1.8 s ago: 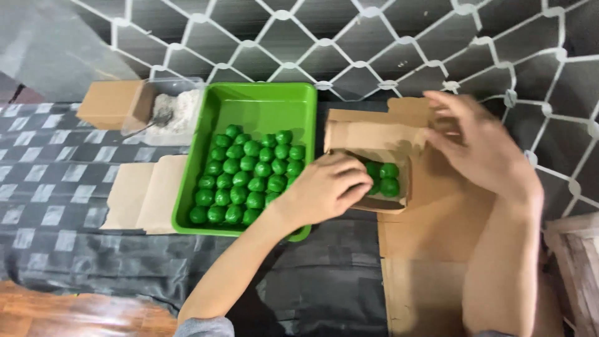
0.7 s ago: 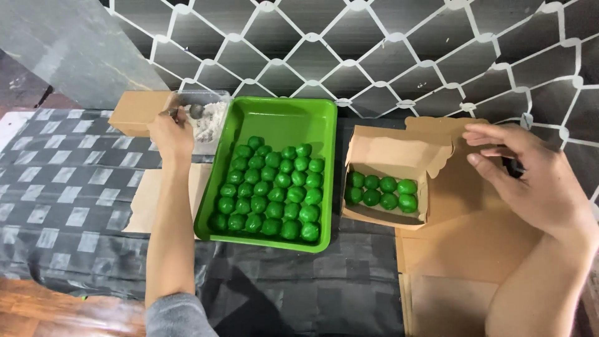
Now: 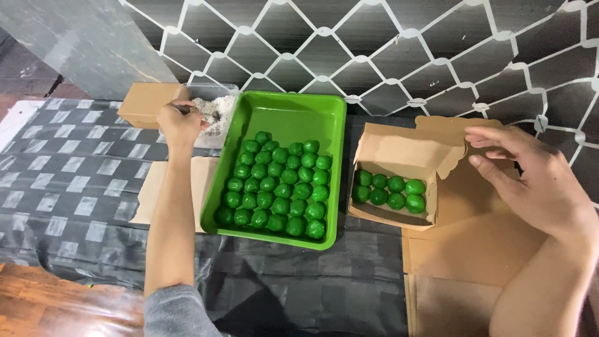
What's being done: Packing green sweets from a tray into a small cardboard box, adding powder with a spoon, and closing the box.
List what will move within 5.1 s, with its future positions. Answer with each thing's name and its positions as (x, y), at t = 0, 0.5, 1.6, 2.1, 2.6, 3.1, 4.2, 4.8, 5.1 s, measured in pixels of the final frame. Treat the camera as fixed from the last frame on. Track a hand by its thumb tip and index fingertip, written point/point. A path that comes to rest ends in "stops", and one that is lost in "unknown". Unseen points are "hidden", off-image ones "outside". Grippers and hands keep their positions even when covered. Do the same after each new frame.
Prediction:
metal spoon: (197, 113) (190, 116) (172, 136) (170, 136) (173, 135) (169, 136) (165, 137) (231, 147) (291, 155)
left hand: (196, 113)/(197, 107) (190, 111)/(191, 112) (163, 134)/(167, 136) (163, 134)/(165, 135) (163, 135)/(165, 134) (162, 134)/(164, 138) (157, 140)/(160, 138) (216, 145)/(218, 144) (274, 152)/(276, 147)
right hand: (476, 162)/(468, 131) (474, 164)/(466, 133) (470, 164)/(463, 133) (471, 167)/(462, 137) (475, 165)/(473, 122) (437, 164)/(460, 182) (430, 154)/(430, 174) (425, 155)/(430, 176) (420, 151)/(426, 167)

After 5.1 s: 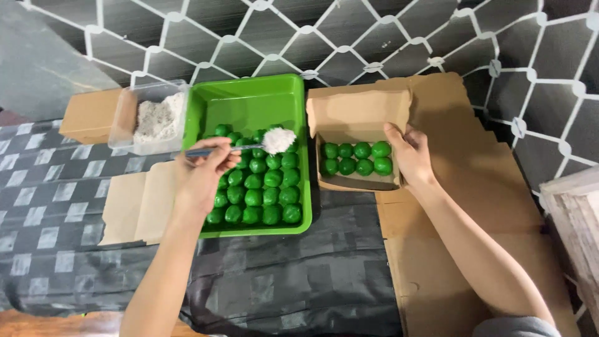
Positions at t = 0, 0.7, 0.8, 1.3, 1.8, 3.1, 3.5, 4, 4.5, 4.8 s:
metal spoon: (241, 147) (330, 164) (334, 166) (350, 175) (356, 177) (361, 177) (359, 180) (342, 180) (341, 183) (328, 177)
left hand: (228, 146)/(229, 141) (319, 162)/(323, 156) (324, 164)/(328, 158) (343, 175)/(349, 172) (345, 177)/(353, 175) (350, 179)/(359, 178) (349, 180)/(359, 181) (332, 182)/(340, 184) (331, 184)/(335, 189) (319, 177)/(327, 177)
right hand: (375, 119)/(384, 134) (377, 119)/(377, 133) (379, 122)/(379, 133) (378, 127)/(377, 136) (382, 133)/(381, 138) stops

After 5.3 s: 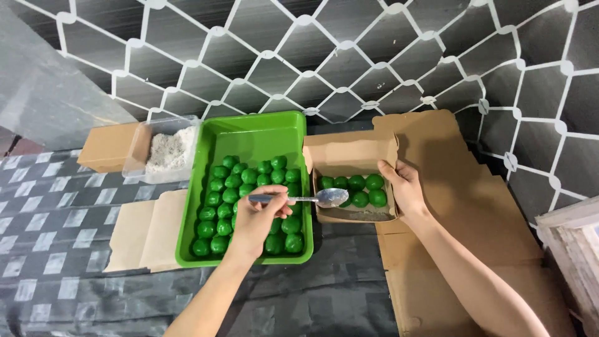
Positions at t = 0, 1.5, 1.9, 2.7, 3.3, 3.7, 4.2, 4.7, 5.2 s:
metal spoon: (299, 198) (151, 145) (135, 160) (132, 178) (130, 180) (132, 186) (207, 183) (297, 193) (306, 201)
left hand: (286, 197)/(287, 191) (145, 148)/(146, 147) (127, 159)/(129, 161) (127, 180)/(125, 178) (120, 184)/(121, 181) (121, 192)/(123, 188) (193, 187)/(196, 183) (287, 192)/(286, 185) (299, 199)/(301, 196)
right hand: (370, 159)/(372, 170) (367, 163)/(374, 168) (369, 165)/(378, 174) (367, 162)/(381, 177) (381, 159)/(384, 175) (375, 154)/(378, 174) (373, 152)/(382, 158) (379, 157)/(373, 166) (375, 157)/(373, 172)

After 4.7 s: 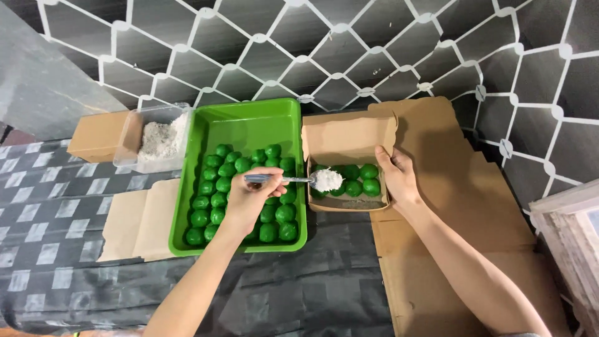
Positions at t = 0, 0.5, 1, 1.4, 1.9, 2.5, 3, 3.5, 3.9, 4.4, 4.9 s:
metal spoon: (292, 179) (301, 186) (308, 199) (317, 199) (325, 199) (333, 198) (322, 198) (334, 191) (347, 195) (356, 195) (351, 194)
left hand: (282, 178)/(282, 171) (294, 184)/(297, 182) (295, 199)/(305, 200) (304, 199)/(313, 204) (313, 205)/(314, 216) (323, 206)/(322, 217) (311, 205)/(312, 216) (322, 198)/(323, 208) (336, 203)/(332, 213) (346, 201)/(342, 212) (340, 202)/(338, 213)
right hand: (376, 142)/(370, 151) (372, 141)/(369, 157) (383, 153)/(379, 164) (381, 153)/(378, 165) (377, 149)/(377, 167) (379, 152)/(379, 169) (381, 157)/(382, 173) (378, 149)/(380, 163) (375, 156)/(377, 169) stops

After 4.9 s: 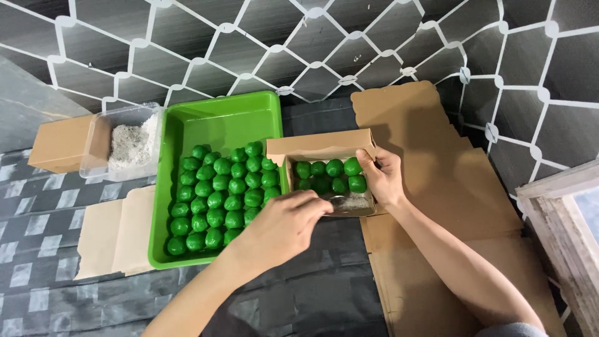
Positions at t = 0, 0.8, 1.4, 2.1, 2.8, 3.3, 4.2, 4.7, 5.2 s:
metal spoon: (333, 198) (313, 202) (329, 200) (345, 202) (271, 202) (116, 159) (95, 175) stops
left hand: (322, 208)/(321, 220) (297, 210)/(302, 222) (315, 213)/(327, 219) (326, 212)/(341, 219) (264, 203)/(270, 196) (116, 168)/(106, 162) (231, 168)/(232, 146) (283, 161)/(282, 147) (281, 199)/(289, 171)
right hand: (359, 151)/(361, 164) (362, 151)/(362, 164) (360, 153)/(363, 168) (360, 152)/(361, 167) (359, 146)/(359, 162) (358, 144)/(360, 156) (375, 149)/(380, 155) (369, 157)/(363, 148) (384, 196)/(368, 157)

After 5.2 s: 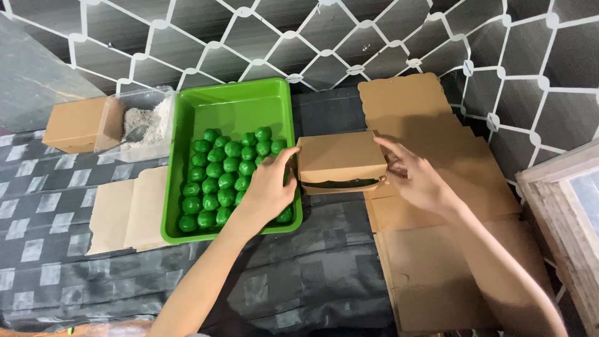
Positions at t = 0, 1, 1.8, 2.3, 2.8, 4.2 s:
left hand: (292, 178)/(300, 151) (128, 98)/(128, 110) (123, 111)/(116, 112) (301, 192)/(303, 152) (306, 187)/(315, 170) (315, 181)/(314, 173)
right hand: (390, 178)/(375, 140) (379, 185)/(373, 151) (380, 184)/(374, 155) (384, 180)/(379, 153) (380, 187)/(377, 158) (378, 184)/(373, 175)

